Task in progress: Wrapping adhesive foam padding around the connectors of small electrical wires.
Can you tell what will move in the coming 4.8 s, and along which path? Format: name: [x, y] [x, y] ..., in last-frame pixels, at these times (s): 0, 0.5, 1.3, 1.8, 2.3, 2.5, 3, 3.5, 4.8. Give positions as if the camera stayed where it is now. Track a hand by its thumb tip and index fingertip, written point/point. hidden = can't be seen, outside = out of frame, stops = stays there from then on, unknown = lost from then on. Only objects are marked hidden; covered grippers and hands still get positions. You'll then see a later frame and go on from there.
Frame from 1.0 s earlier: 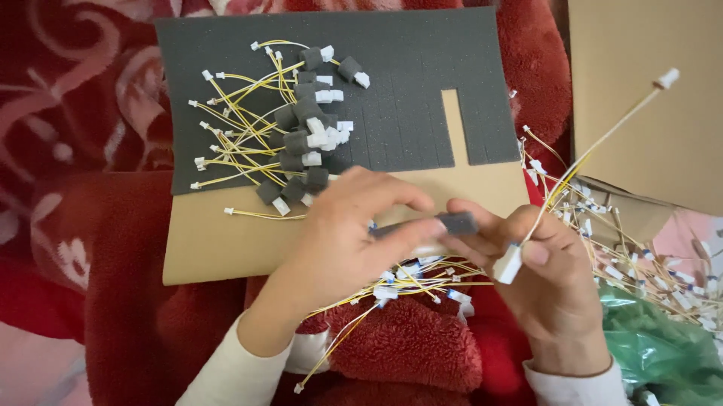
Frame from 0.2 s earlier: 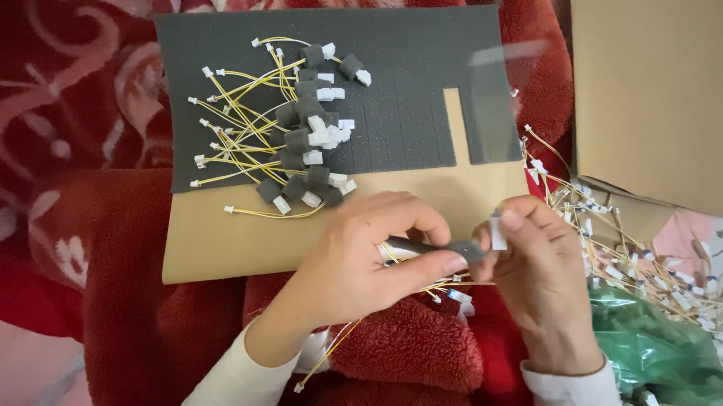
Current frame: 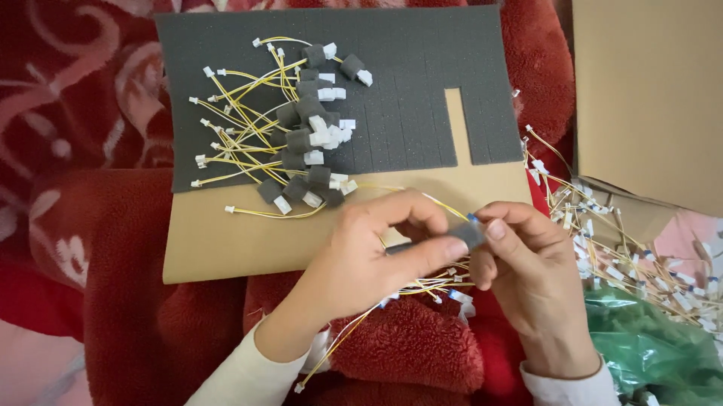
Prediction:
dark gray foam strip: [446, 240] [459, 219] [436, 201] [453, 214] [454, 214] [453, 211] [457, 218] [462, 225] [458, 219]
yellow and white wire with white connectors: [441, 204] [423, 187] [421, 200] [423, 191] [425, 193] [423, 192] [414, 190] [426, 188] [425, 272]
left hand: [457, 246]/[442, 248] [462, 228]/[446, 238] [444, 216]/[420, 218] [456, 223]/[437, 237] [458, 223]/[441, 236] [456, 222]/[438, 235] [450, 228]/[439, 237] [453, 244]/[455, 200] [446, 244]/[452, 189]
right hand: [492, 228]/[483, 215] [474, 239]/[481, 224] [471, 241]/[478, 225] [467, 241]/[477, 228] [466, 238]/[477, 227] [467, 237]/[476, 228] [449, 255]/[462, 247] [488, 259]/[496, 247] [460, 278]/[470, 263]

